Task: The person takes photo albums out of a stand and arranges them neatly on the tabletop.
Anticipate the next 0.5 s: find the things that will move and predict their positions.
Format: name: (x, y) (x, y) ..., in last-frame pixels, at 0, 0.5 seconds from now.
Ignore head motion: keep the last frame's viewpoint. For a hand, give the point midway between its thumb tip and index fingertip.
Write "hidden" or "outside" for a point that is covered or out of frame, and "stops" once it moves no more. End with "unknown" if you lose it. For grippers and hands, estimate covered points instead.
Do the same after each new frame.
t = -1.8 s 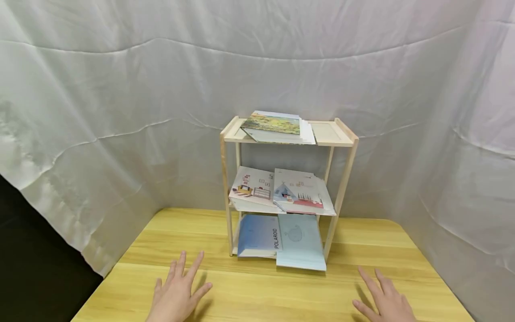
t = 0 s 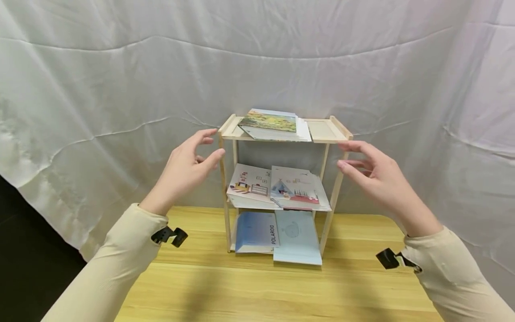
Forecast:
left hand: (223, 141) (240, 126)
right hand: (338, 155) (321, 141)

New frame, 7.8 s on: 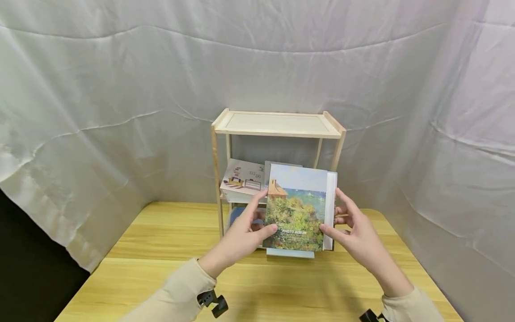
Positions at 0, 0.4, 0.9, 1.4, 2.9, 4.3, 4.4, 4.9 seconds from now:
photo album with landscape painting cover: (299, 207) (307, 224) (319, 242) (335, 256) (358, 257) (350, 245) stops
left hand: (274, 207) (285, 222) (299, 236) (315, 251) (338, 253) (334, 251) stops
right hand: (329, 206) (336, 222) (347, 239) (361, 252) (380, 256) (367, 243) stops

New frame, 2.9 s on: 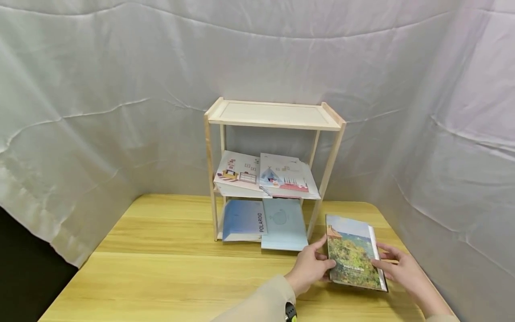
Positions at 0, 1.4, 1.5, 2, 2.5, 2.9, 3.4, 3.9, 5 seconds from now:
photo album with landscape painting cover: (353, 251) (345, 238) stops
right hand: (375, 250) (362, 237) stops

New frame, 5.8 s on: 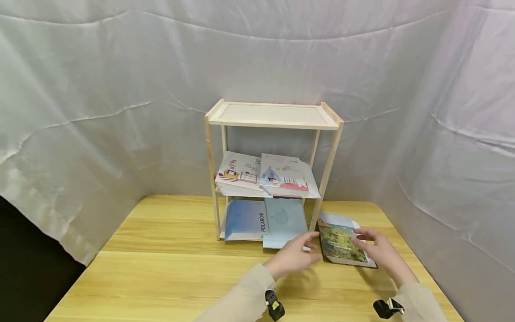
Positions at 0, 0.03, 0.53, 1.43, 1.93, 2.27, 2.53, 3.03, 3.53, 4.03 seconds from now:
left hand: (323, 244) (322, 244) (308, 236) (275, 210) (267, 199) (265, 193) (266, 192) (265, 190) (267, 190) (272, 190)
right hand: (354, 234) (353, 233) (342, 229) (323, 221) (319, 209) (317, 202) (316, 201) (314, 199) (314, 197) (318, 199)

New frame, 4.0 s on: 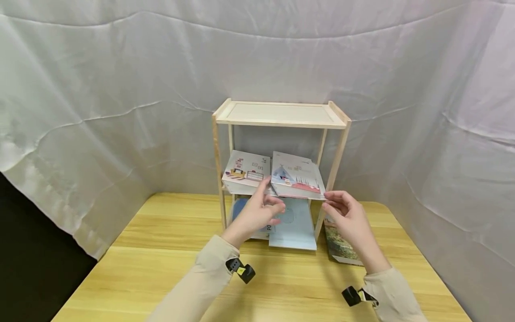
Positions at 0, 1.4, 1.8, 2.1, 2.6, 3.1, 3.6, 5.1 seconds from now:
white photo album with blue tent cover: (295, 174) (297, 178) (299, 183) (299, 184) (298, 185) (298, 187) (301, 193) (297, 213)
left hand: (278, 189) (277, 186) (275, 191) (274, 191) (273, 188) (274, 191) (276, 202) (273, 223)
right hand: (325, 199) (324, 194) (327, 202) (328, 202) (327, 199) (327, 201) (329, 208) (322, 222)

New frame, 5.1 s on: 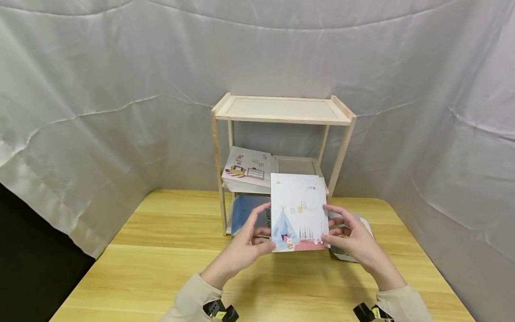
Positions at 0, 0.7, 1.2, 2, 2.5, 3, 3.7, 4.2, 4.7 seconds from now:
white photo album with blue tent cover: (299, 212) (298, 214) (299, 218) (303, 228) (307, 235) (311, 243) (325, 261) (334, 272) (341, 281)
left hand: (274, 223) (274, 224) (275, 227) (279, 238) (282, 245) (287, 253) (300, 271) (307, 280) (316, 286)
right hand: (324, 221) (323, 220) (325, 219) (328, 229) (332, 234) (336, 241) (351, 262) (360, 272) (367, 280)

